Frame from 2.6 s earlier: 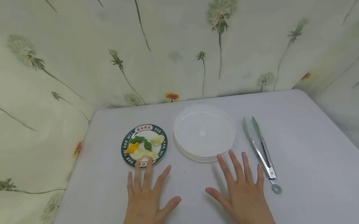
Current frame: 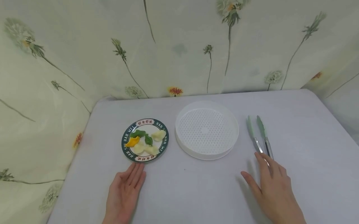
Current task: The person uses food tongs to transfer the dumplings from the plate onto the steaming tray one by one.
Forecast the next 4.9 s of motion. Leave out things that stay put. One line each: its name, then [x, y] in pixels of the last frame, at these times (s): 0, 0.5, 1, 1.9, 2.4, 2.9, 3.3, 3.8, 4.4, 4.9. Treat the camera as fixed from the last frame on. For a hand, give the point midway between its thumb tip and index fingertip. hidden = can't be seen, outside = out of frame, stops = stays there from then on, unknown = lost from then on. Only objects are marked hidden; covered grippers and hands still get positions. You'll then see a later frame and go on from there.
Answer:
metal tongs with green tips: [264, 147] [264, 147] [264, 147] [264, 149] [263, 149] [265, 148] [269, 147] [271, 147] [267, 143] [258, 143]
right hand: [253, 161] [262, 160] [268, 157] [266, 151] [268, 151] [272, 152] [276, 151] [279, 152] [273, 148] [265, 148]

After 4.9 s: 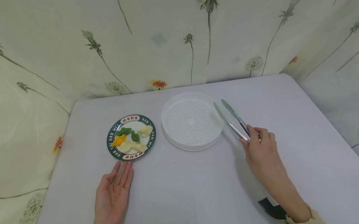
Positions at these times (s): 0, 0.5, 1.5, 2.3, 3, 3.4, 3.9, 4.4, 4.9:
metal tongs with green tips: [242, 130] [238, 130] [201, 138] [169, 147] [162, 145] stops
right hand: [250, 134] [246, 133] [212, 141] [182, 150] [175, 147] [172, 146] [171, 149] [172, 146] [173, 146]

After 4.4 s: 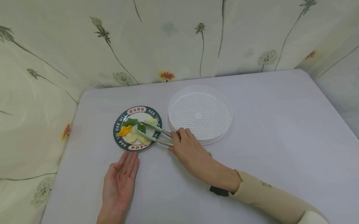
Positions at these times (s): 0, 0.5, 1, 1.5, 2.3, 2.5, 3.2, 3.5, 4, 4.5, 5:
metal tongs with green tips: [165, 137] [165, 137] [167, 136] [169, 134] [181, 126] [194, 122] [207, 124] [208, 124] [203, 125] [184, 136] [173, 143]
green dumpling: [141, 128] [141, 128] [141, 128] [141, 130] [150, 119] [162, 111] [178, 114] stops
right hand: [178, 140] [178, 140] [179, 139] [181, 138] [195, 131] [206, 126] [218, 128] [219, 127] [214, 127] [196, 138] [185, 145]

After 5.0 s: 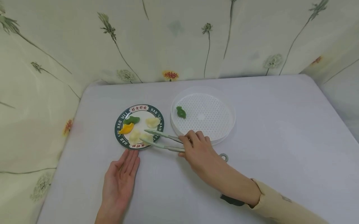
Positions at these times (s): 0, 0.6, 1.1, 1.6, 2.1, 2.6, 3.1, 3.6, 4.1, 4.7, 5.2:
metal tongs with green tips: [175, 144] [172, 145] [171, 143] [172, 144] [173, 141] [177, 127] [174, 125] [173, 126] [174, 125] [191, 118] [215, 112]
white dumpling: [153, 123] [153, 123] [153, 123] [153, 123] [153, 123] [153, 123] [153, 123] [153, 123] [153, 121] [165, 109] [189, 102]
right hand: [187, 145] [185, 147] [185, 146] [185, 147] [186, 142] [190, 131] [193, 128] [191, 128] [190, 128] [203, 123] [225, 117]

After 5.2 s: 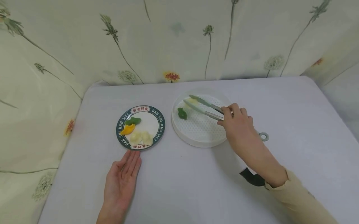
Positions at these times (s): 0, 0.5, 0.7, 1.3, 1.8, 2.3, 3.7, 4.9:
metal tongs with green tips: [216, 113] [216, 118] [216, 118] [216, 116] [203, 121] [183, 134] [175, 142] [172, 140]
white dumpling: [191, 103] [192, 110] stops
right hand: [226, 118] [226, 121] [227, 122] [225, 120] [214, 124] [196, 135] [187, 144] [186, 143]

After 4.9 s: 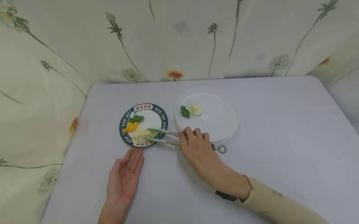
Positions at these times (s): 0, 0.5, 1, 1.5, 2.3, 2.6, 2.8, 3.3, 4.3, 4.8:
metal tongs with green tips: [174, 139] [176, 137] [192, 131] [214, 129] [222, 135] [216, 134] [212, 134] [189, 138] [165, 138] [161, 137]
white dumpling: [150, 134] [148, 133] [160, 120] [179, 114] [184, 118] stops
right hand: [189, 142] [190, 141] [205, 135] [224, 133] [232, 138] [227, 138] [223, 138] [202, 142] [179, 139] [176, 138]

